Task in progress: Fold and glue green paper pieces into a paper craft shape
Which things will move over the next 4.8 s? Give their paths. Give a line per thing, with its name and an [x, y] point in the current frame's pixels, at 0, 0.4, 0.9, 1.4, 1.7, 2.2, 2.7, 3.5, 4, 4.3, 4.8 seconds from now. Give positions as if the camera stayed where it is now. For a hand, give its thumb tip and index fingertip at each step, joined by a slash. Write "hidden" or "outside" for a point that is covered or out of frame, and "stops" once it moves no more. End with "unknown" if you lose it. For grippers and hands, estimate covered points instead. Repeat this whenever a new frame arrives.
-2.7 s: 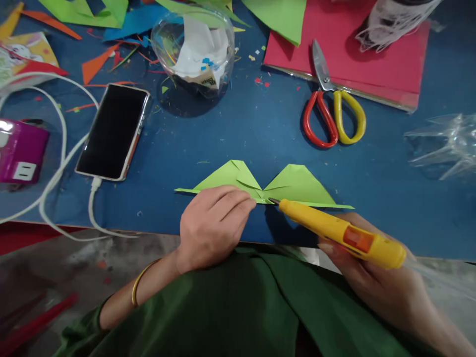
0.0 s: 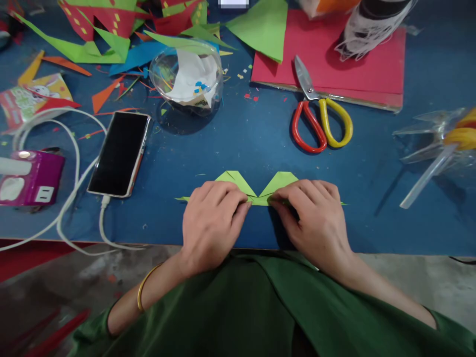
folded green paper craft: [258, 196] [259, 198] [260, 199] [259, 198] [259, 201] [258, 198] [258, 200] [261, 198] [262, 199] [261, 199] [266, 203]
left hand: [246, 199]/[245, 202] [265, 236]/[259, 209] [274, 249]/[260, 207] [267, 246]/[258, 211] [268, 248]/[256, 213] [266, 245]/[257, 210] [265, 245]/[262, 210] [279, 254]/[271, 209] [284, 255]/[274, 211] [273, 248]/[265, 209] [218, 227]/[206, 199]
right hand: [278, 198]/[275, 201] [277, 198]/[276, 202] [282, 203]/[275, 194] [263, 237]/[256, 205] [276, 236]/[269, 202] [259, 253]/[257, 208] [268, 249]/[266, 210] [319, 238]/[326, 205] [322, 229]/[319, 205] [272, 245]/[271, 209] [287, 239]/[280, 207]

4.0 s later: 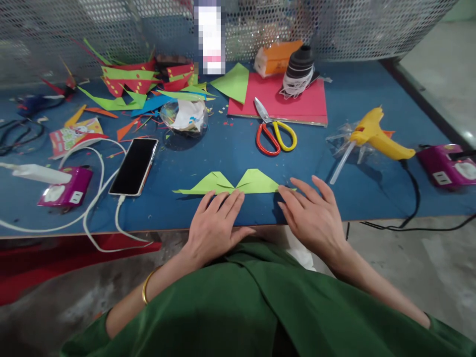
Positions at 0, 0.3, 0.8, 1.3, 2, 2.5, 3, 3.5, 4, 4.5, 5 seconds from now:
yellow hot glue gun: [373, 134] [373, 134] [373, 134] [373, 134] [371, 129] [355, 164] [334, 212] stops
left hand: [255, 227]/[246, 196] [247, 224]/[240, 196] [205, 209]/[196, 189] [272, 193]/[267, 190] [271, 189]/[271, 194] [265, 192]/[267, 194] stops
right hand: [279, 204]/[276, 188] [245, 220]/[243, 194] [254, 213]/[249, 192] [294, 187]/[286, 179] [364, 145]/[378, 138] unknown

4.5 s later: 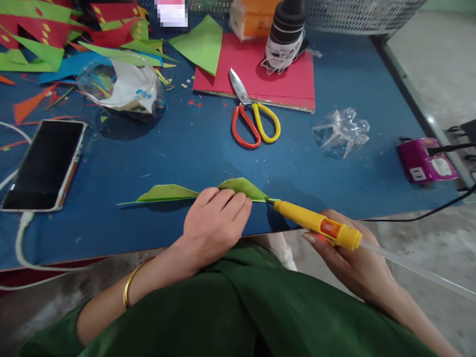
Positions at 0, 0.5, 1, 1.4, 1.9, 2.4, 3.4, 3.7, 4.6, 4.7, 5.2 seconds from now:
yellow hot glue gun: [320, 224] [321, 224] [329, 226] [360, 241] [392, 123] [367, 123] [373, 131] stops
left hand: [244, 203]/[248, 201] [244, 203]/[248, 201] [244, 204]/[248, 201] [244, 203]/[249, 201] [246, 197]/[246, 201] [248, 190]/[247, 193] [251, 205]/[261, 194] [247, 206]/[253, 195] [245, 209]/[253, 195] [246, 208]/[253, 196] [240, 211]/[245, 197]
right hand: [305, 231]/[321, 241] [308, 231]/[324, 243] [315, 230]/[331, 244] [340, 249]/[338, 255] [374, 140]/[385, 126] [370, 137]/[383, 120] [270, 218]/[265, 196] [276, 218]/[272, 191] [262, 226]/[268, 191] [260, 228]/[267, 190] [247, 238]/[258, 194]

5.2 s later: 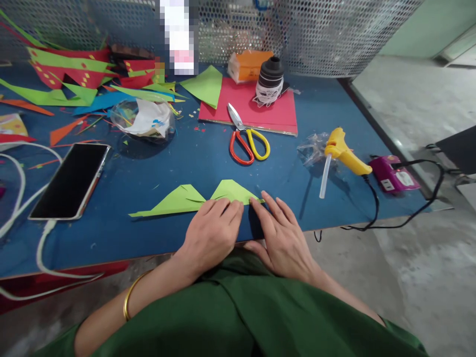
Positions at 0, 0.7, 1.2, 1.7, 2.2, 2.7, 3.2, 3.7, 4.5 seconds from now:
folded green paper craft: [206, 202] [202, 202] [200, 192] [184, 194] [201, 199] [196, 205] [191, 206] [189, 205] [226, 175]
left hand: [238, 218]/[242, 206] [242, 203]/[236, 212] [251, 200]/[246, 205] [242, 194]/[238, 201] [230, 179]/[231, 187] [236, 183]/[234, 193] [235, 183]/[229, 194] [232, 184]/[226, 195] [217, 167]/[217, 155]
right hand: [245, 242]/[253, 203] [270, 205]/[259, 194] [269, 202]/[260, 185] [274, 201]/[269, 181] [256, 181]/[255, 178] [251, 172]/[252, 183] [254, 170]/[251, 180] [265, 168]/[252, 178] [285, 181]/[285, 184]

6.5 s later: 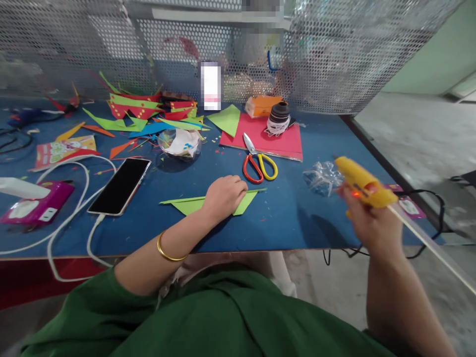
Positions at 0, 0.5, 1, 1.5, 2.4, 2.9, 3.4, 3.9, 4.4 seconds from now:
yellow hot glue gun: [364, 183] [284, 213] [274, 216] [274, 215] stops
right hand: [344, 189]/[342, 186] [276, 218]/[282, 220] [267, 221]/[275, 220] [268, 218]/[276, 221] stops

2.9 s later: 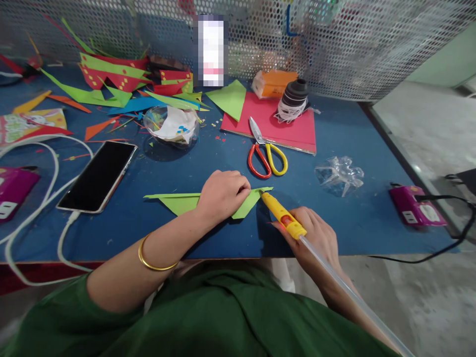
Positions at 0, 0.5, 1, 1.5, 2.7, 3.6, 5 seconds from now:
yellow hot glue gun: [283, 215] [283, 214] [281, 215] [284, 214] [380, 176] [348, 165] [355, 173]
left hand: [244, 189]/[245, 197] [245, 189]/[245, 197] [245, 189]/[245, 196] [245, 188]/[245, 197] [249, 198]/[248, 199] [247, 200]/[255, 193] [240, 194]/[237, 194]
right hand: [277, 221]/[287, 225] [277, 220]/[287, 224] [276, 220]/[285, 225] [275, 222]/[288, 224] [363, 183]/[360, 179] [364, 183]/[364, 161] [269, 202]/[263, 184]

